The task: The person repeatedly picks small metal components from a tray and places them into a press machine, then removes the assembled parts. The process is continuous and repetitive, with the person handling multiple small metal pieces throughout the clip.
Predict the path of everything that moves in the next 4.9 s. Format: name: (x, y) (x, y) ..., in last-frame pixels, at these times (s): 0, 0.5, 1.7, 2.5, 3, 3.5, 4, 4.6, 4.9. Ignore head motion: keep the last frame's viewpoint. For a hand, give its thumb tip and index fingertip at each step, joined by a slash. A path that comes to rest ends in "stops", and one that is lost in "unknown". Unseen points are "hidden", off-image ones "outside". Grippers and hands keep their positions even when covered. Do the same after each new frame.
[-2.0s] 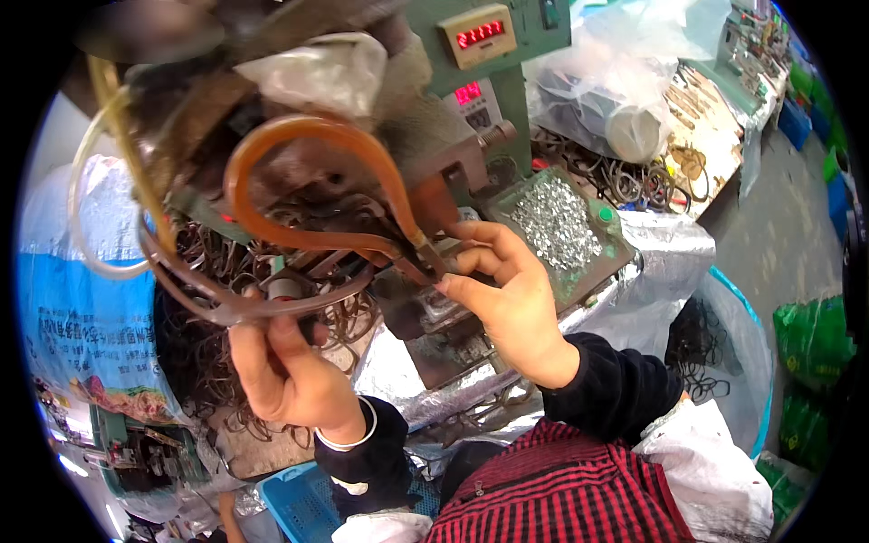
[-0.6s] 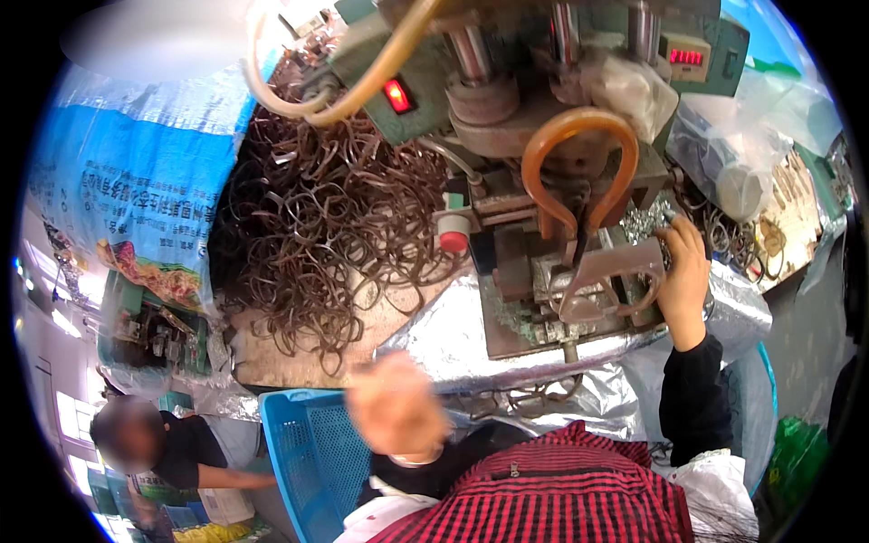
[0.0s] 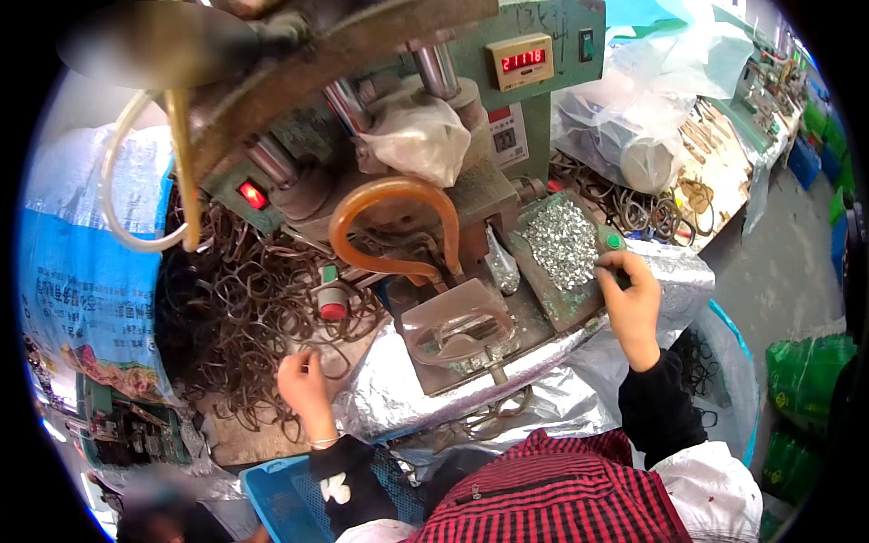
brown eyeglass frame: (320, 358) (328, 329) (510, 292) (530, 296) (530, 296) hidden hidden hidden hidden
brown eyeglass frame: hidden hidden hidden hidden hidden (327, 318) (304, 329) (367, 323) (414, 328)
left hand: (315, 356)/(310, 355) (331, 347)/(319, 328) (460, 351)/(472, 336) (345, 332)/(340, 336) (323, 336)/(318, 337) (323, 330)/(317, 327) (299, 333)/(298, 324) (409, 349)/(416, 337) (442, 336)/(456, 333)
right hand: (603, 272)/(605, 264) (479, 282)/(480, 259) (580, 234)/(585, 230) (642, 281)/(642, 272) (488, 275)/(487, 258) (465, 308)/(469, 258) (613, 284)/(614, 264) (584, 262)/(590, 258) (574, 249)/(579, 245)

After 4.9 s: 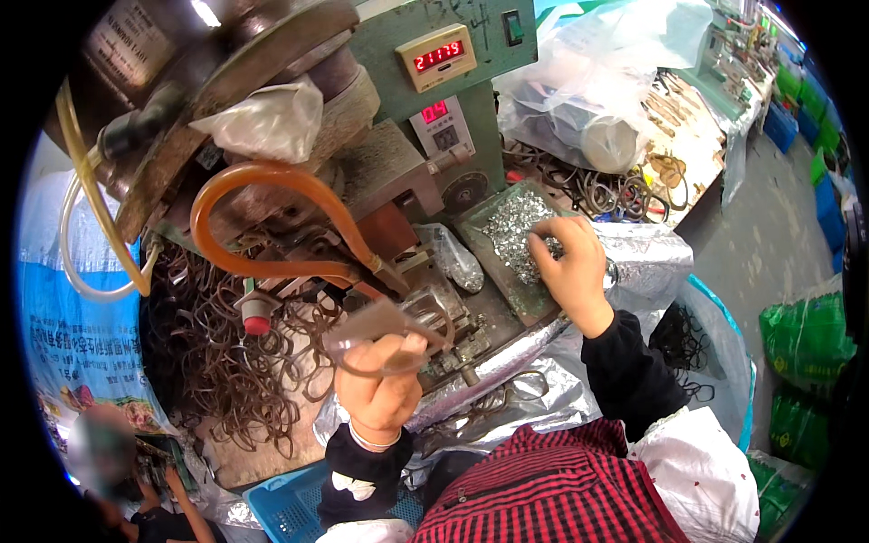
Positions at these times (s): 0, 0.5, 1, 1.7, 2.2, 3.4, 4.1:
brown eyeglass frame: (386, 335) (394, 315) (475, 282) (475, 282) hidden hidden hidden
brown eyeglass frame: hidden hidden hidden (313, 341) (260, 381) (480, 280) (480, 280)
left hand: (403, 344)/(413, 341) (410, 350)/(422, 326) (257, 382)/(250, 369) (300, 348)/(301, 339) (307, 390)/(291, 367) (289, 362)/(292, 346) (276, 357)/(264, 342)
right hand: (538, 239)/(542, 234) (491, 226)/(489, 217) (524, 219)/(520, 212) (442, 283)/(439, 258) (430, 329)/(419, 268) (538, 228)/(536, 219) (521, 278)/(515, 265)

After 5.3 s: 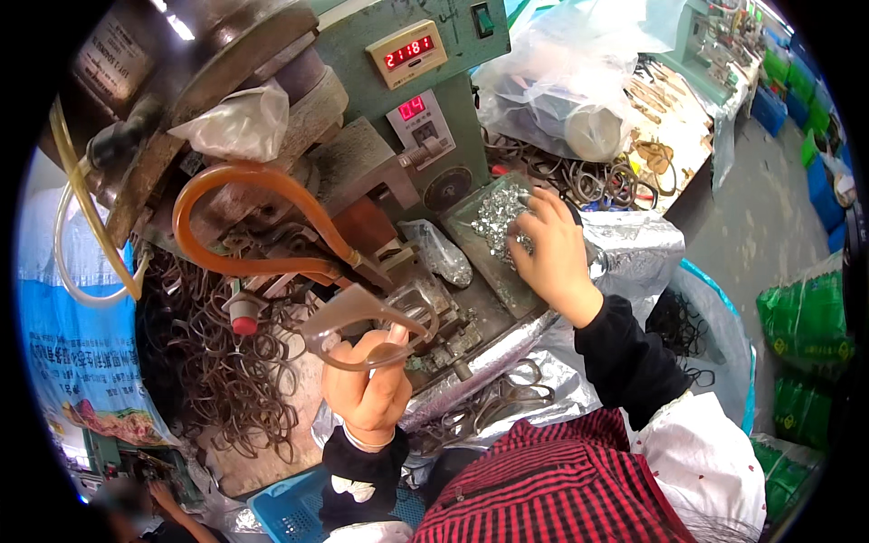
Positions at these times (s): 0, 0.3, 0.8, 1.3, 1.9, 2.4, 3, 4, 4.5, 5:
brown eyeglass frame: (367, 329) (368, 321) (396, 330) (396, 330) (396, 330) hidden hidden hidden hidden hidden
brown eyeglass frame: hidden hidden hidden (311, 380) (254, 374) (379, 324) (422, 301) (400, 320) (400, 320) hidden
brown eyeglass frame: hidden hidden hidden hidden hidden hidden hidden (262, 339) (210, 401) (372, 317)
left hand: (385, 345)/(402, 334) (384, 343)/(400, 336) (347, 354)/(316, 327) (316, 361)/(294, 347) (268, 370)/(250, 363) (382, 353)/(394, 345) (407, 347)/(414, 328) (282, 345)/(276, 331) (259, 382)/(237, 360) (389, 348)/(404, 326)
right hand: (517, 239)/(520, 228) (516, 224)/(517, 218) (515, 234)/(510, 222) (542, 275)/(534, 265) (413, 284)/(415, 250) (509, 257)/(504, 231) (532, 215)/(531, 210) (506, 283)/(494, 269) (410, 292)/(409, 246) (521, 246)/(524, 227)

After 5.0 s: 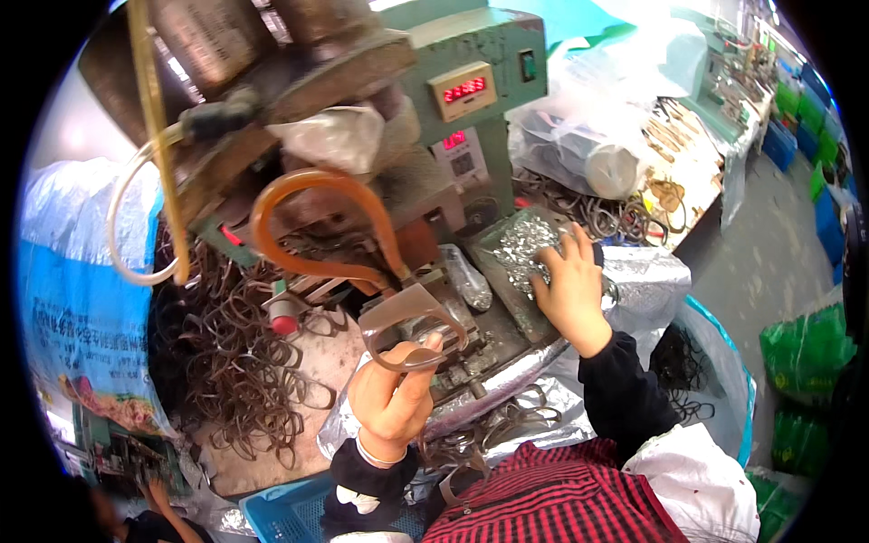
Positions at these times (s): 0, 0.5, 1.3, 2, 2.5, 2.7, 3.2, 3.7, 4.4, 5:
brown eyeglass frame: hidden hidden hidden (325, 364) (245, 317) (324, 351) (394, 344) (394, 338) (386, 349) (427, 339)
left hand: (409, 362)/(429, 341) (413, 362)/(431, 348) (297, 386)/(289, 392) (315, 373)/(309, 358) (266, 348)/(238, 323) (348, 373)/(340, 351) (405, 359)/(426, 350) (406, 359)/(427, 349) (405, 358)/(422, 352) (393, 386)/(392, 366)
right hand: (533, 276)/(537, 258) (520, 264)/(526, 254) (542, 261)/(540, 250) (452, 296)/(448, 270) (427, 319)/(426, 271) (470, 330)/(453, 285) (543, 253)/(546, 247) (552, 295)/(550, 288) (555, 244)/(552, 233) (540, 237)/(535, 227)

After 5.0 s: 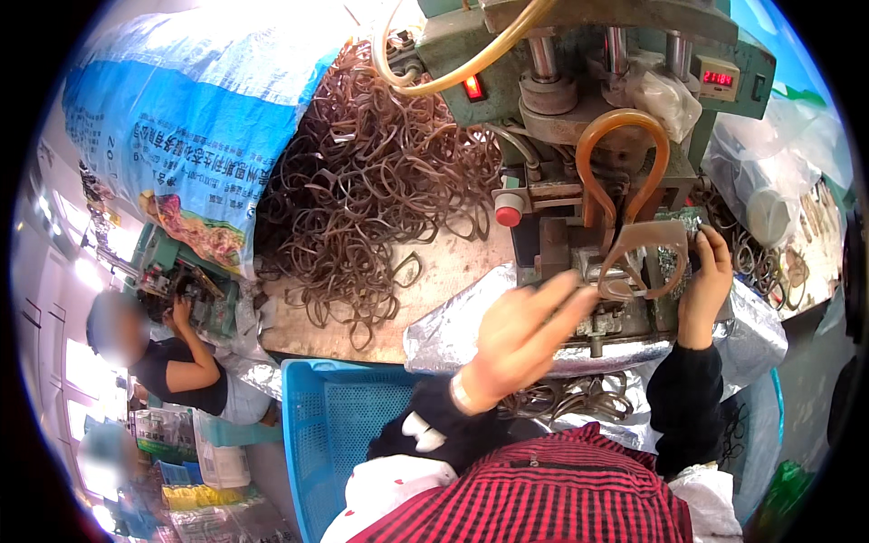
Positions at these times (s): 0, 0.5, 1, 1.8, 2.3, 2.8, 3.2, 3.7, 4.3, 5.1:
brown eyeglass frame: hidden (391, 295) (467, 302) (592, 255) (579, 261) (637, 272) (637, 272) (637, 272) (637, 272) hidden
brown eyeglass frame: hidden hidden hidden hidden hidden hidden (400, 216) (469, 284) (453, 269) (616, 267)
left hand: (547, 309)/(564, 288) (388, 291)/(382, 290) (451, 296)/(453, 286) (580, 287)/(605, 281) (575, 292)/(600, 294) (397, 243)/(395, 226) (406, 226)/(396, 225) (463, 291)/(466, 284) (447, 294)/(438, 273) (577, 290)/(604, 289)
right hand: (706, 240)/(704, 229) (710, 278)/(713, 270) (636, 257)/(642, 234) (679, 272)/(684, 255) (661, 266)/(664, 253) (693, 253)/(695, 243) (717, 295)/(718, 286) (625, 258)/(635, 230) (660, 270)/(664, 243) (691, 248)/(695, 244)

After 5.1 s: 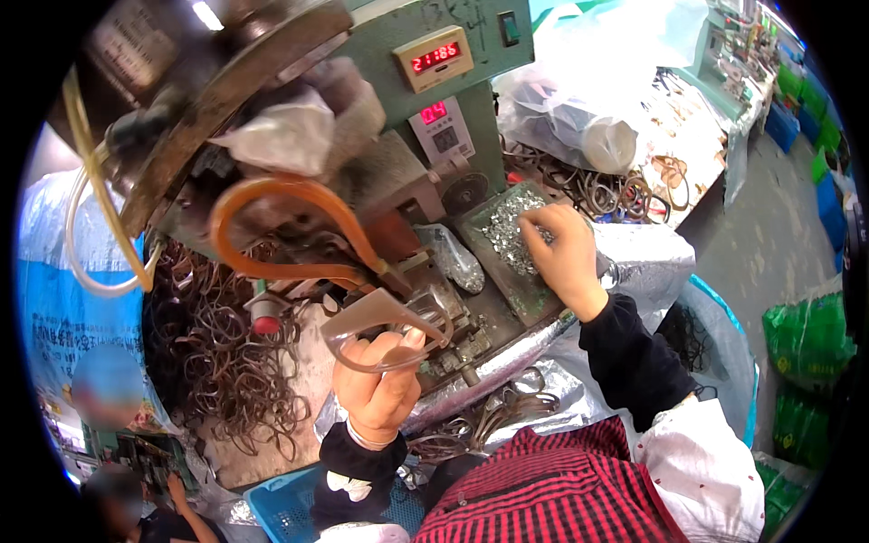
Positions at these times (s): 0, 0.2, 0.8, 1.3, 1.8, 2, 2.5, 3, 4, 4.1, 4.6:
brown eyeglass frame: (386, 330) (379, 326) (404, 316) (404, 316) (404, 316) (404, 316) hidden hidden hidden hidden hidden
brown eyeglass frame: hidden hidden hidden (313, 340) (217, 353) (227, 360) (376, 335) (414, 312) stops
brown eyeglass frame: hidden hidden hidden hidden hidden hidden hidden hidden (295, 345) (316, 346) (235, 354)
left hand: (398, 344)/(414, 336) (402, 351)/(413, 333) (311, 287)/(309, 288) (312, 347)/(309, 334) (252, 365)/(221, 337) (272, 360)/(249, 336) (394, 346)/(409, 338) (381, 385)/(381, 373) (298, 365)/(291, 354) (314, 358)/(306, 343) (275, 358)/(246, 332)
right hand: (521, 227)/(523, 222) (496, 245)/(491, 234) (501, 244)/(497, 232) (485, 279)/(477, 263) (417, 294)/(414, 252) (424, 315)/(413, 261) (527, 234)/(529, 225) (545, 221)/(543, 212) (470, 277)/(459, 262) (442, 280)/(435, 260) (420, 323)/(414, 260)

